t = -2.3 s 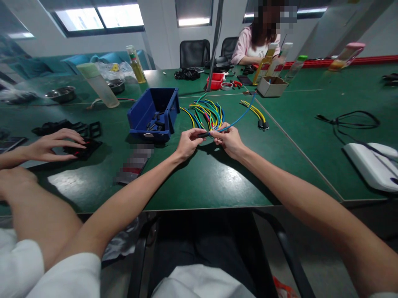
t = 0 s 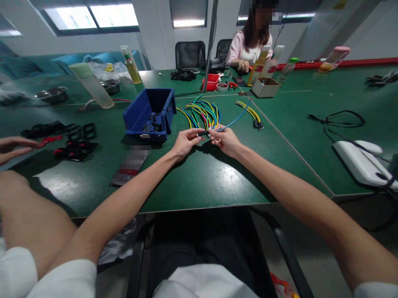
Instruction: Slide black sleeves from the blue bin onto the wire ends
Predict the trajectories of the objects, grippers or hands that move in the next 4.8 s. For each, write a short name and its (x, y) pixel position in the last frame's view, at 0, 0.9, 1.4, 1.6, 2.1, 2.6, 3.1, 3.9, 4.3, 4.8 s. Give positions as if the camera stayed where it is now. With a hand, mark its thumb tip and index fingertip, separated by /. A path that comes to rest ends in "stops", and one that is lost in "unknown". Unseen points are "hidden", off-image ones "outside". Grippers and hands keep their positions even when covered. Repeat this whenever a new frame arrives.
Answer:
blue wire with ring terminal: (236, 118) (235, 119) (234, 118) (235, 118) (234, 119) (238, 123) (233, 112) (225, 106) stops
left hand: (204, 139)/(205, 130) (205, 138)/(205, 131) (205, 139)/(206, 131) (205, 138)/(207, 130) (202, 139)/(206, 130) (206, 140)/(205, 138) (210, 142)/(207, 145) stops
right hand: (209, 130)/(214, 131) (208, 131)/(213, 131) (208, 131)/(213, 131) (208, 131)/(214, 131) (208, 130)/(213, 131) (206, 130)/(214, 133) (204, 130)/(209, 134) (203, 134)/(205, 133) (204, 133)/(205, 131) (204, 132)/(204, 130)

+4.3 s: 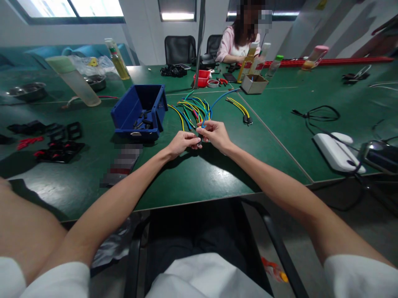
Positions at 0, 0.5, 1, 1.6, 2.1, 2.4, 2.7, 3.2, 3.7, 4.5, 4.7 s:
blue wire with ring terminal: (215, 103) (213, 104) (213, 105) (217, 116) (215, 114) (213, 103) (210, 100) (203, 98) (204, 100) (212, 98) (215, 97)
black sleeve: (197, 135) (196, 135) (196, 135) (194, 136) (195, 138) (198, 136) (198, 136) (197, 136) (199, 135) (207, 130) (209, 128)
left hand: (202, 141)/(202, 145) (201, 139)/(200, 144) (201, 137)/(198, 143) (195, 138)/(194, 140) (197, 140)/(193, 142) (199, 137)/(198, 140) (198, 138)/(197, 140) (198, 136)/(197, 138) (186, 133)/(188, 130) (182, 133)/(183, 130) (180, 133)/(182, 129)
right hand: (196, 130)/(197, 128) (196, 129)/(195, 127) (195, 130)/(195, 126) (195, 131)/(197, 130) (195, 135)/(196, 128) (199, 134)/(199, 123) (198, 135)/(197, 124) (195, 132)/(195, 121) (198, 131)/(199, 118) (206, 125)/(210, 110) (208, 123)/(213, 110)

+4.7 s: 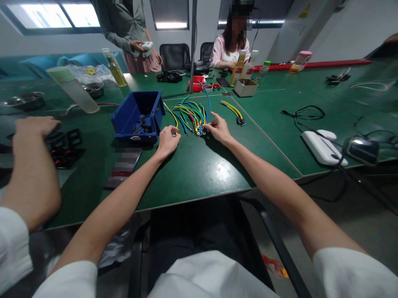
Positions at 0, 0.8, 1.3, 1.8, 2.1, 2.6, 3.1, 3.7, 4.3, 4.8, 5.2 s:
blue wire with ring terminal: (209, 101) (224, 96) (239, 85) (245, 86) (244, 95) (241, 98) (237, 103) (238, 104) (235, 107) stops
black sleeve: (205, 130) (215, 129) (226, 118) (239, 114) (241, 117) (243, 119) hidden hidden hidden (243, 121) (243, 121)
yellow wire with ring terminal: (172, 114) (176, 119) (178, 117) (179, 118) (180, 114) (184, 111) (189, 114) (189, 115) (185, 117) (191, 116) (196, 111)
left hand: (178, 135)/(179, 132) (183, 137)/(181, 134) (182, 135)/(182, 133) (183, 136)/(185, 135) (184, 137)/(186, 136) (185, 139)/(187, 137) (187, 142)/(190, 140) (187, 142)/(190, 140) (185, 140)/(189, 138) (187, 137)/(189, 134) (192, 137)/(192, 136)
right hand: (204, 125)/(208, 113) (214, 122)/(221, 111) (226, 112)/(233, 105) (238, 110)/(243, 103) (242, 112)/(246, 106) (245, 115)/(247, 111) (242, 118)/(244, 114) (240, 118)/(242, 115) (241, 119)/(242, 118) (204, 120)/(203, 129) (192, 123)/(194, 131)

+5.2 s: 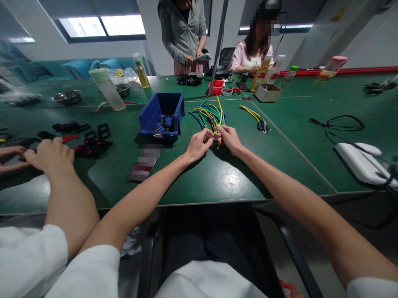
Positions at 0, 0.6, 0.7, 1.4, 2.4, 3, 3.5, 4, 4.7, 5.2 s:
yellow wire with ring terminal: (221, 113) (236, 110) (236, 110) (237, 111) (237, 112) (237, 112) (234, 114) (235, 112) stops
left hand: (213, 139)/(213, 138) (213, 138)/(212, 137) (212, 137)/(211, 137) (169, 126)/(171, 119) (170, 126)/(173, 120) (170, 125)/(174, 119) (168, 123)/(173, 119) (169, 123)/(170, 119) (169, 121)/(170, 117) (204, 134)/(205, 129)
right hand: (215, 125)/(215, 133) (223, 121)/(223, 128) (224, 120)/(224, 128) (224, 121)/(225, 128) (225, 121)/(225, 128) (227, 121)/(226, 125) (220, 127)/(222, 122) stops

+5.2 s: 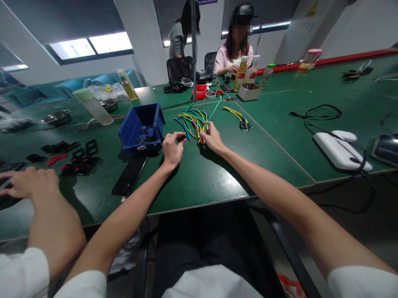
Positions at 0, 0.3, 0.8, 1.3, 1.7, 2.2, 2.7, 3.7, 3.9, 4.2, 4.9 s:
left hand: (184, 140)/(185, 134) (190, 145)/(190, 141) (188, 144)/(187, 141) (186, 143)/(183, 143) (187, 144)/(185, 143) stops

